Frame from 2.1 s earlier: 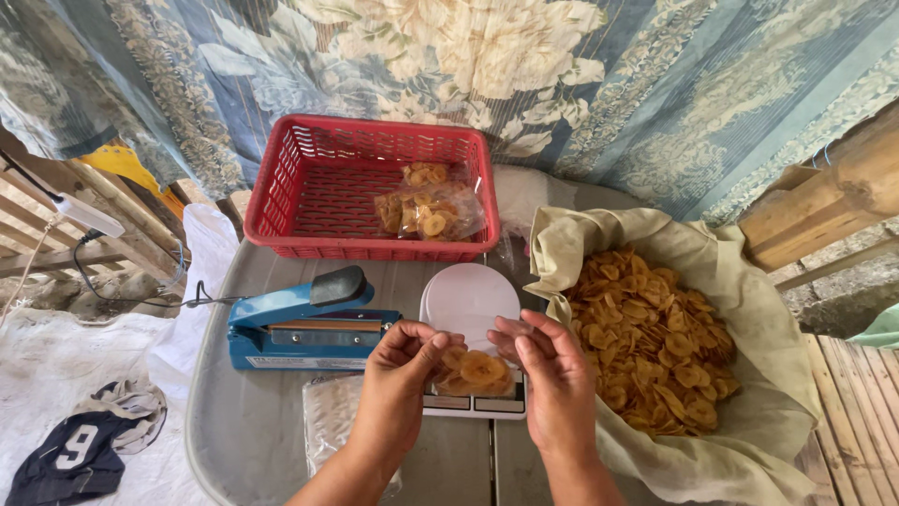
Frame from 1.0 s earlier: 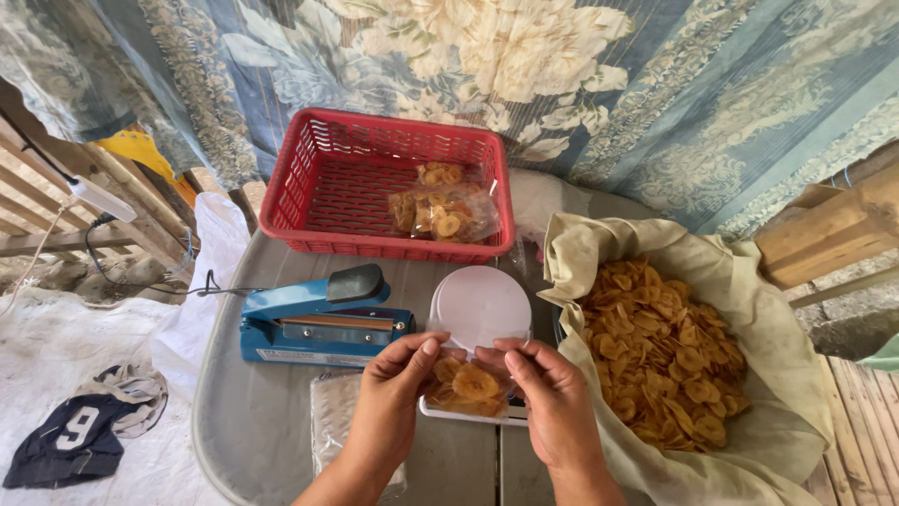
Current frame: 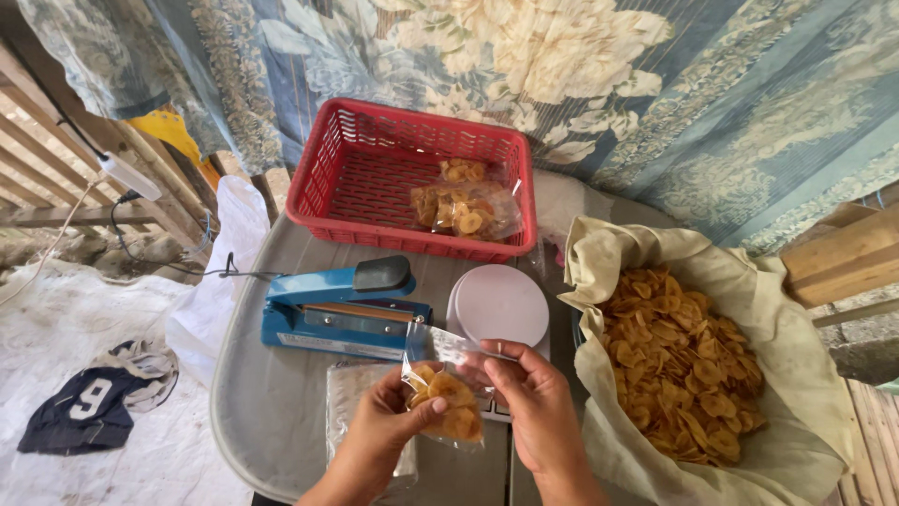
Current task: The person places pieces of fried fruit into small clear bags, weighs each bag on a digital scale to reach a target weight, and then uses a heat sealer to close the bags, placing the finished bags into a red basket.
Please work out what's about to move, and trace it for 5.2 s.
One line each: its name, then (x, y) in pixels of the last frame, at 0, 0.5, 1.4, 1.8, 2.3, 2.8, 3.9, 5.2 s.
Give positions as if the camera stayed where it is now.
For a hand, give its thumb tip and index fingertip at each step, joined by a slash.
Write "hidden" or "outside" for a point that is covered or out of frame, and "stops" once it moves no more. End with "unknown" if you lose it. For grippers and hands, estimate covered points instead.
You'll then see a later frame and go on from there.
clear bag of fried chips: (448, 389) (373, 379) (363, 355) stops
left hand: (440, 401)/(441, 370) (366, 387)/(368, 368) (354, 346)/(359, 338) stops
right hand: (496, 362)/(483, 346) (443, 336)/(440, 312) (401, 311)/(391, 287) (407, 317)/(395, 294) (407, 316)/(393, 295) (399, 316)/(394, 296) (399, 313)/(394, 294) (382, 308)/(379, 282)

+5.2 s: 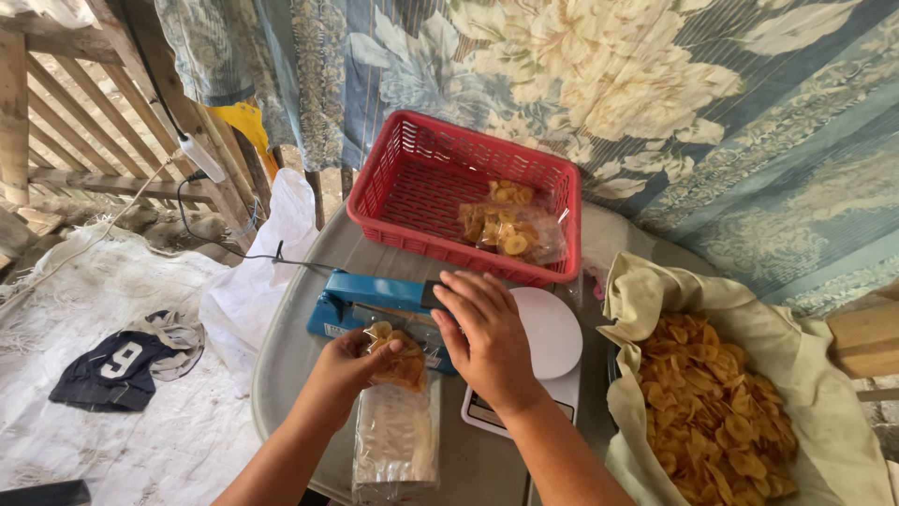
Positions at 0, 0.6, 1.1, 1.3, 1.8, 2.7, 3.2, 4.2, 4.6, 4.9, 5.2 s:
clear bag of fried chips: (399, 354) (445, 383) (461, 398) (463, 403) (455, 412) (450, 417) (450, 418) (450, 419) (447, 405) (449, 391) (445, 384)
left hand: (394, 343)/(394, 336) (443, 401)/(445, 372) (460, 400)/(464, 385) (456, 401)/(463, 390) (446, 398)/(454, 389) (440, 395)/(445, 390) (438, 392)/(442, 392) (442, 396)/(448, 393) (419, 373)/(435, 372) (409, 363)/(432, 360) (402, 353)/(415, 352)
right hand: (436, 312)/(438, 286) (509, 380)/(501, 337) (475, 411)/(473, 385) (476, 402)/(472, 379) (469, 403)/(466, 382) (462, 403)/(460, 385) (463, 399)/(459, 387) (466, 396)/(462, 386) (472, 394)/(464, 386) (486, 381)/(475, 368) (475, 368)/(466, 364)

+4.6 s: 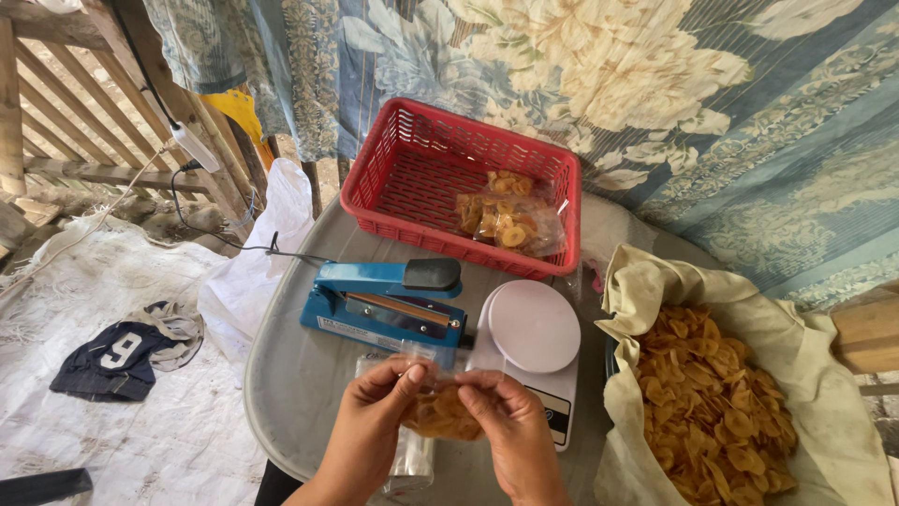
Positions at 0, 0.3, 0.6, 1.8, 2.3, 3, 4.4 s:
clear bag of fried chips: (444, 402) (446, 387) (442, 380) (543, 194) (527, 202) stops
small clear plastic bag: hidden hidden hidden hidden (397, 403) (396, 406) (519, 406)
left hand: (414, 372)/(431, 371) (404, 362)/(427, 359) (396, 352)/(410, 351) (447, 421)/(456, 404) (384, 461)/(388, 451) (389, 470)/(400, 421) (531, 421)/(516, 425)
right hand: (468, 393)/(461, 384) (483, 379)/(471, 366) (471, 367)/(462, 362) (597, 180)/(594, 172) (420, 489)/(416, 484) (405, 475)/(419, 475) (514, 437)/(535, 410)

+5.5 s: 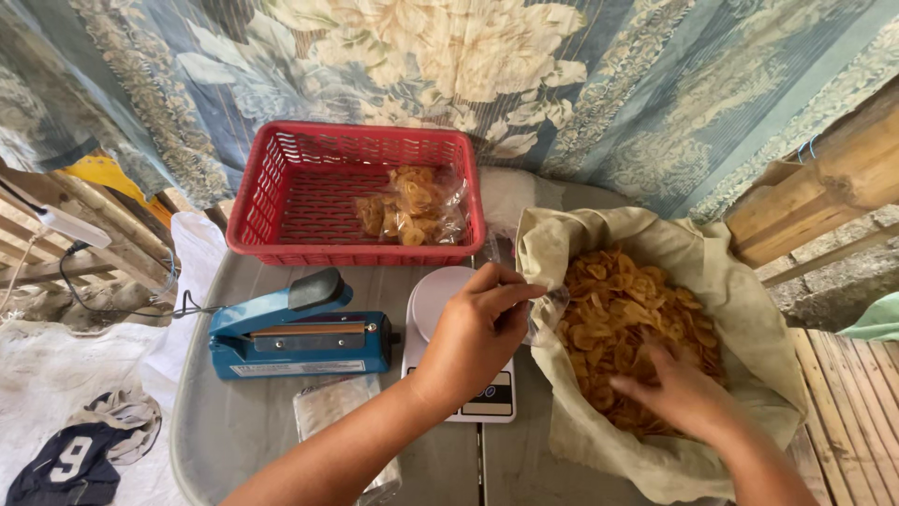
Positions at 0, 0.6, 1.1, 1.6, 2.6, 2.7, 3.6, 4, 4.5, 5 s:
small clear plastic bag: (548, 312) (609, 319) (625, 338) (625, 336) (630, 327) (627, 326) (611, 334) (596, 325) (590, 323) (477, 268)
small pinch of fried chips: hidden hidden (670, 342) (642, 302) hidden hidden hidden hidden hidden hidden
handful of fried chips: hidden hidden hidden hidden hidden hidden (657, 321) (596, 317) hidden hidden
left hand: (522, 311)/(542, 290) (597, 309)/(613, 287) (603, 325)/(621, 303) (612, 333)/(620, 305) (633, 343)/(626, 299) (618, 328)/(627, 291) (606, 344)/(618, 310) (592, 332)/(601, 303) (578, 290)/(574, 284) (457, 283)/(460, 275)
right hand: (623, 376)/(651, 344) (640, 400)/(653, 362) (671, 358)/(671, 327) (633, 316)/(637, 298) (622, 423)/(661, 396) (620, 421)/(650, 388) (646, 333)/(648, 299) (614, 349)/(609, 314) (623, 325)/(626, 309) (516, 286)/(492, 261)

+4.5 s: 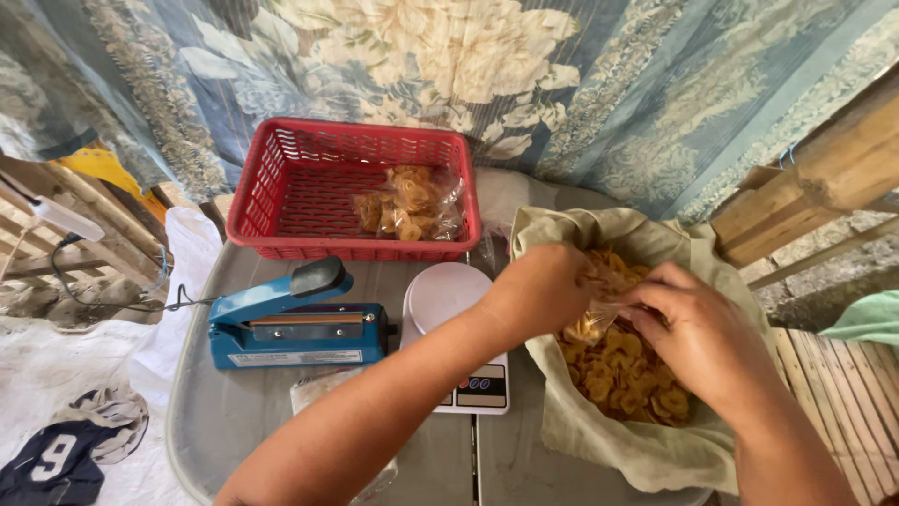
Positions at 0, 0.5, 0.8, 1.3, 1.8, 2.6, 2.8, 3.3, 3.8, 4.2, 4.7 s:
small clear plastic bag: (591, 318) (482, 262) (460, 300) (462, 306) (456, 302) (457, 306) (457, 306) (457, 306) (455, 312) (439, 432) (435, 433)
left hand: (581, 285)/(577, 280) (462, 275)/(466, 268) (440, 350)/(459, 322) (440, 382)/(463, 345) (442, 382)/(454, 325) (429, 378)/(460, 331) (426, 371)/(460, 330) (427, 376)/(456, 346) (428, 361)/(442, 341) (442, 398)/(442, 392) (434, 398)/(434, 392)
right hand: (624, 319)/(627, 304) (520, 280)/(497, 256) (515, 337)/(495, 316) (527, 384)/(515, 357) (483, 336)/(469, 305) (593, 334)/(605, 318) (604, 343)/(619, 324) (532, 375)/(542, 364) (496, 361)/(486, 328) (479, 445)/(489, 427) (452, 453)/(444, 423)

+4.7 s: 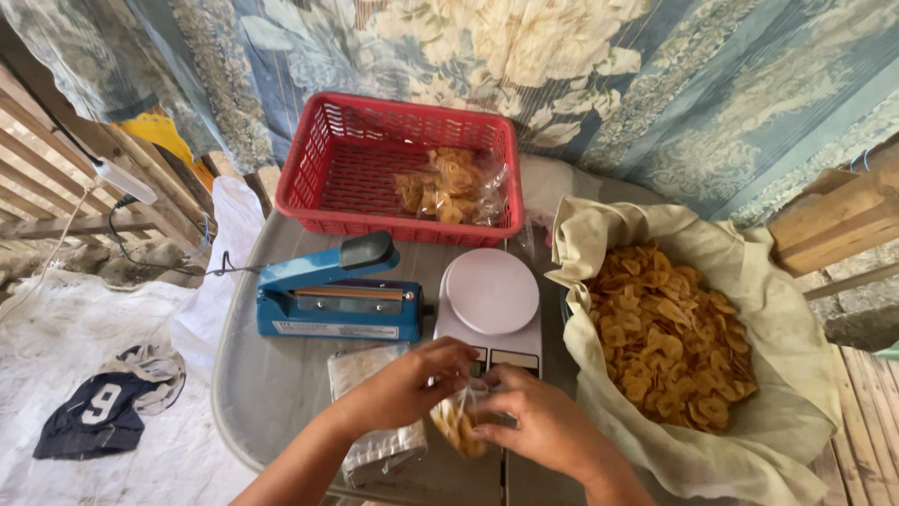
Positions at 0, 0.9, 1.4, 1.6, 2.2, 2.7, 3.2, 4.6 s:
small clear plastic bag: (462, 417) (488, 420) (479, 428) (483, 412) (460, 397) (445, 372) (430, 361) (368, 294)
left hand: (461, 383)/(462, 378) (474, 437)/(485, 408) (469, 404)/(484, 413) (455, 382)/(475, 394) (431, 357)/(458, 360) (413, 341)/(440, 347) (392, 343)/(412, 341) (340, 306)/(352, 318)
right hand: (477, 439)/(469, 408) (520, 407)/(532, 389) (504, 440)/(525, 417) (518, 397)/(536, 330) (500, 368)/(493, 359) (477, 360)/(477, 348) (472, 355)/(469, 339) (391, 333)/(366, 323)

